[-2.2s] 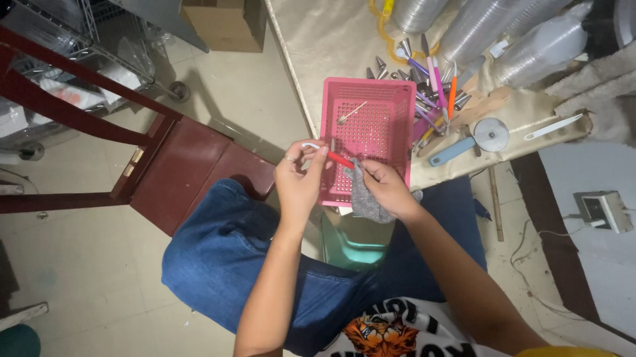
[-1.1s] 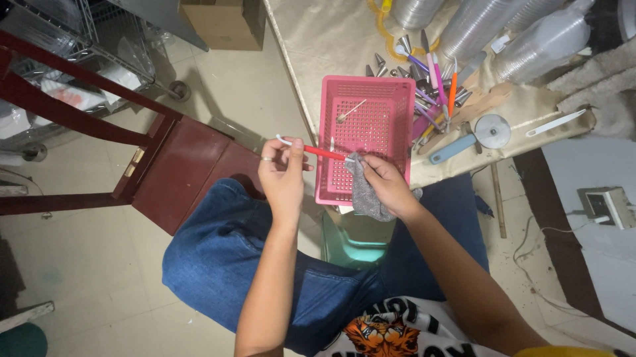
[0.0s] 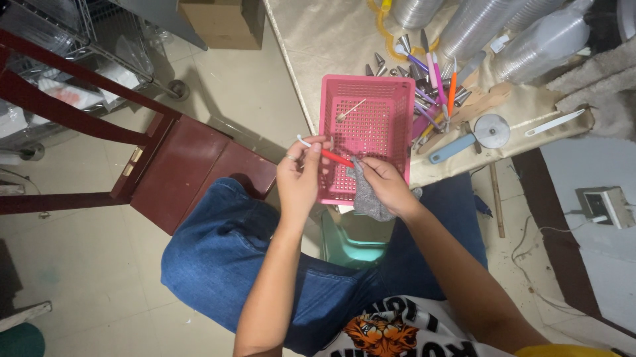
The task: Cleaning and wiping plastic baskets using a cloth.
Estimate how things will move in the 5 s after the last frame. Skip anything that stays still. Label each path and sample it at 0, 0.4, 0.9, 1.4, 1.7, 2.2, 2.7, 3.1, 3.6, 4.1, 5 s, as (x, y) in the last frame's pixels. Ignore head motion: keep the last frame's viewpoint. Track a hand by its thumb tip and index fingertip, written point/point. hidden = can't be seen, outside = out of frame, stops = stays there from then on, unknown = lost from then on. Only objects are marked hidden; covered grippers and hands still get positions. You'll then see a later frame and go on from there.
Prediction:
red modeling tool with white tips: (335, 158) (324, 155) (323, 155) (325, 154) (327, 155) (323, 155) (333, 157) (336, 154) (319, 151) stops
left hand: (318, 145)/(325, 139) (301, 141)/(309, 138) (297, 141)/(304, 137) (300, 141)/(307, 138) (303, 141)/(310, 138) (301, 141)/(307, 139) (314, 144)/(322, 139) (317, 144)/(325, 133) (292, 139)/(297, 129) stops

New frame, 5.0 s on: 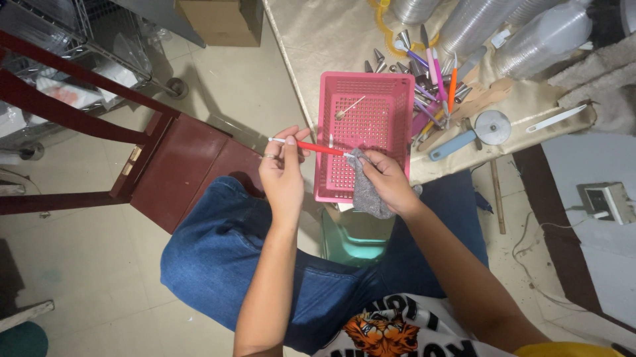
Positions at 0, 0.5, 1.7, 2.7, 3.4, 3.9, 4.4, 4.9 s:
red modeling tool with white tips: (319, 149) (320, 148) (320, 149) (321, 149) (338, 155) (338, 155) (343, 157) (333, 157)
left hand: (291, 139)/(297, 129) (291, 138)/(297, 128) (294, 139)/(299, 128) (295, 139)/(300, 128) (318, 145)/(326, 137) (321, 147)/(327, 138) (327, 150)/(332, 143) (315, 144)/(313, 151)

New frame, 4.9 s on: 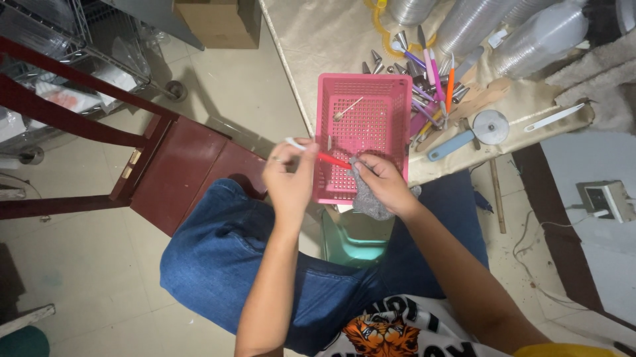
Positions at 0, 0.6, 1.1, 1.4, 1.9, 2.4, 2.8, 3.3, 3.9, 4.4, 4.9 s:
left hand: (312, 146)/(310, 153) (313, 146)/(312, 150) (312, 147)/(311, 153) (311, 146)/(312, 152) (311, 147)/(311, 153) (300, 144)/(298, 154) (295, 143)/(297, 154) (311, 146)/(304, 148) (315, 146)/(309, 146) (305, 145)/(300, 147) (309, 144)/(306, 143)

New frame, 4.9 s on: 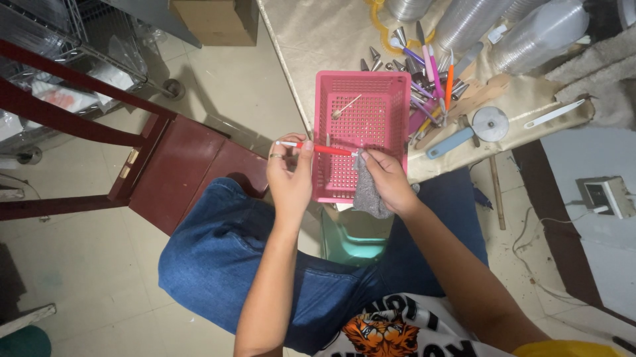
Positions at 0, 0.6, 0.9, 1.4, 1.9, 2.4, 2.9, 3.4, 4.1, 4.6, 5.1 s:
red modeling tool with white tips: (325, 150) (324, 151) (327, 147) (328, 146) (332, 145) (336, 148) (353, 169) (352, 184) stops
left hand: (309, 142)/(305, 142) (306, 140)/(309, 144) (310, 143)/(308, 145) (302, 142)/(300, 140) (306, 143)/(303, 145) (313, 145)/(308, 146) (334, 182)/(330, 172) (340, 207)/(342, 195) stops
right hand: (366, 156)/(354, 156) (366, 154)/(353, 160) (370, 150)/(355, 151) (371, 149)/(356, 148) (376, 147)/(361, 148) (372, 151)/(361, 151) (384, 146)/(380, 150) (368, 151)/(360, 155) (374, 145)/(358, 155) (374, 145)/(357, 150) (373, 145)/(358, 149)

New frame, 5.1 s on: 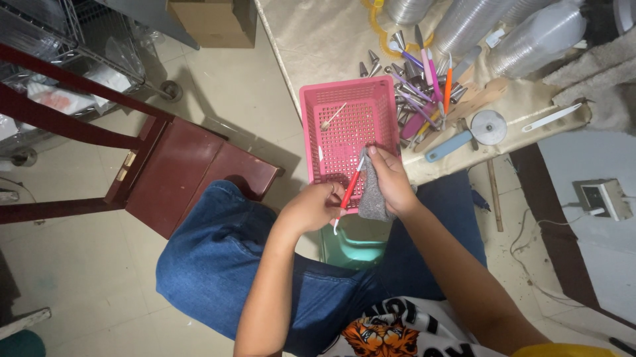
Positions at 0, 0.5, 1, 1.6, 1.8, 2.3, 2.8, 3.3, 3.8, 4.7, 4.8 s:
red modeling tool with white tips: (351, 189) (351, 189) (351, 189) (356, 193) (349, 185) (338, 172) (336, 171) (336, 170) (340, 173) (353, 176) (353, 175)
left hand: (344, 212)/(345, 202) (344, 212)/(345, 202) (343, 211)/(345, 201) (344, 216)/(353, 219) (340, 201)/(349, 199) (322, 160)/(322, 164) (317, 156)/(318, 158) (315, 154)/(317, 151) (322, 158)/(323, 158) (348, 183)/(349, 189) (346, 178)/(354, 194)
right hand: (373, 149)/(358, 154) (373, 150)/(357, 154) (372, 149)/(357, 153) (371, 157)/(361, 158) (372, 156)/(366, 162) (374, 160)/(362, 157) (373, 160)/(362, 161) (374, 158)/(362, 157) (365, 160)/(362, 166) (385, 156)/(373, 159) (390, 149)/(379, 158)

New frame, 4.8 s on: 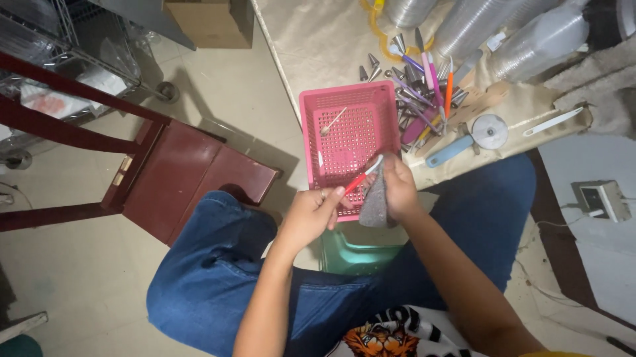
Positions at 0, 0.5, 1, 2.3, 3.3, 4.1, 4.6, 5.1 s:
red modeling tool with white tips: (349, 187) (353, 186) (327, 187) (336, 203) (313, 178) (328, 176) (339, 178) (363, 171)
gray cloth: (374, 200) (370, 206) (366, 204) (360, 219) (373, 219) (383, 217) (389, 215) (402, 212)
left hand: (341, 190)/(350, 206) (348, 195)/(349, 193) (328, 192)/(324, 184) (326, 180)/(324, 161) (280, 166)/(284, 167) (291, 169)/(292, 175) (303, 172)/(301, 183) (314, 179)/(314, 170)
right hand: (387, 159)/(375, 168) (370, 168)/(360, 173) (350, 179)/(350, 173) (339, 184)/(327, 178) (353, 201)/(347, 197) (383, 188)/(376, 187) (393, 180)/(386, 185) (410, 169)/(406, 171)

